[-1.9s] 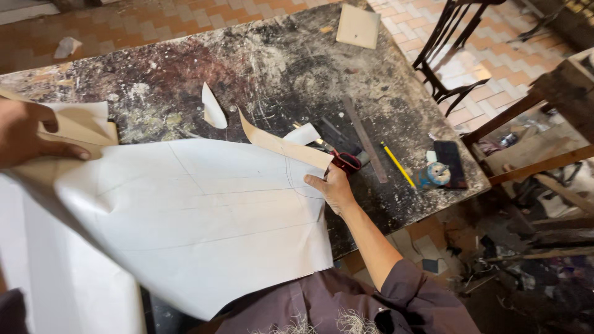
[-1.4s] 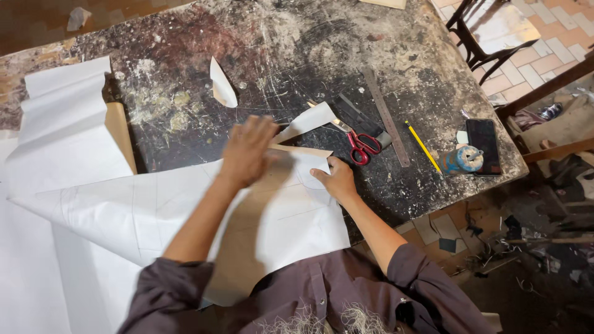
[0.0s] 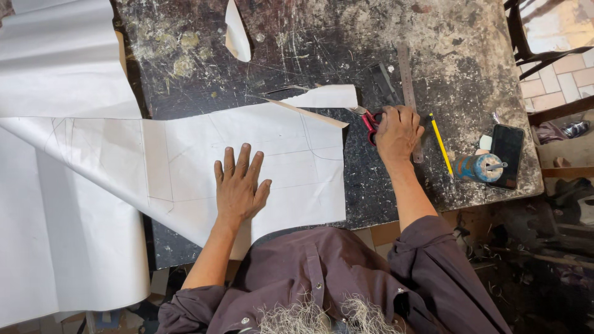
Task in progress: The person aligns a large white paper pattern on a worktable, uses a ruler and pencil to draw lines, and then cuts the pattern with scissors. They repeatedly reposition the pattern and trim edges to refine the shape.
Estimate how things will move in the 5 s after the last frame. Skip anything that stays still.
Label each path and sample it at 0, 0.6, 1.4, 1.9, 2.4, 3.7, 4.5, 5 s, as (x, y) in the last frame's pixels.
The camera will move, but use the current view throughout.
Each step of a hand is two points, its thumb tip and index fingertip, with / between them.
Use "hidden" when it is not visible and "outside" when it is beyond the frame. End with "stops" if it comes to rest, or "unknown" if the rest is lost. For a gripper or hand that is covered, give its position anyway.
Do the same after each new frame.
large white paper pattern: (200, 162) (200, 162) (283, 131) (374, 110) (281, 117) (282, 138) (256, 151) (262, 154)
red-handled scissors: (368, 117) (369, 103) hidden hidden (380, 115) stops
left hand: (269, 179)/(261, 151) (229, 191)/(221, 171) (190, 178)/(163, 151) (182, 115)/(188, 89) (240, 117)/(232, 113) (213, 229)/(216, 216) (239, 265)/(232, 260) (235, 257)/(224, 261)
right hand: (378, 108)/(382, 98) (362, 110)/(379, 98) (447, 107)/(462, 91) (591, 78)/(593, 78) (379, 42)/outside (326, 150)/(341, 133) (303, 136)/(302, 123) (311, 145)/(309, 133)

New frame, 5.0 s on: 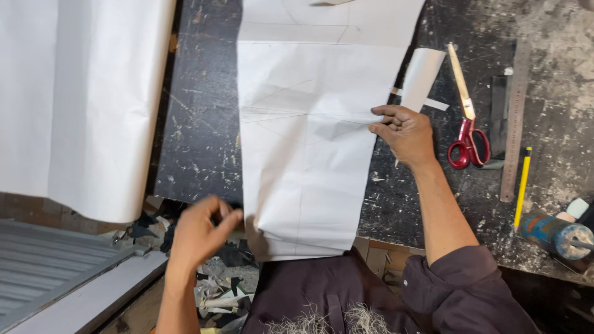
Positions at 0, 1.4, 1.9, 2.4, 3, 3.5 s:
large white paper pattern: (311, 116) (317, 91) (317, 91) (318, 93) (317, 90) (324, 92)
left hand: (240, 216)/(226, 215) (255, 105)/(264, 101) (256, 104)/(263, 99) (250, 107)/(260, 97) (253, 111)/(258, 99) (257, 134)/(255, 105)
right hand: (370, 127)/(373, 112) (361, 116)/(361, 110) (375, 115)/(362, 107) (374, 115)/(365, 106) (371, 122)/(364, 108) (376, 144)/(369, 110)

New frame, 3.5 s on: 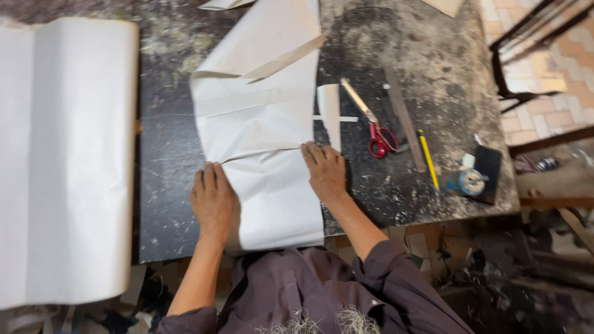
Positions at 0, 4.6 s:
large white paper pattern: (263, 135) (312, 179)
left hand: (221, 180)/(213, 158) (296, 200)/(276, 203)
right hand: (313, 161)/(300, 138) (498, 212)/(498, 201)

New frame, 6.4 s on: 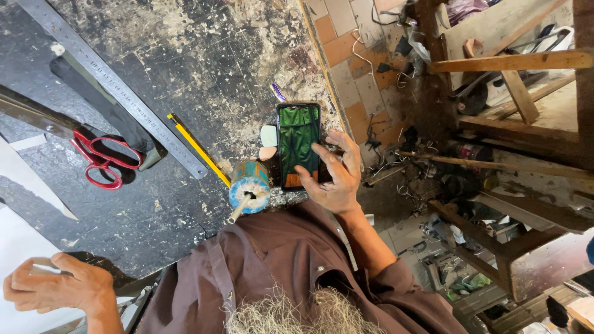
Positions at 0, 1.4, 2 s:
large white paper pattern: (23, 246) (23, 246) outside
red-handled scissors: (78, 140) (78, 140) (90, 112)
left hand: (50, 247)/(34, 260) outside outside
right hand: (301, 167)/(316, 146) (131, 218)/(119, 205) (118, 143)/(129, 125)

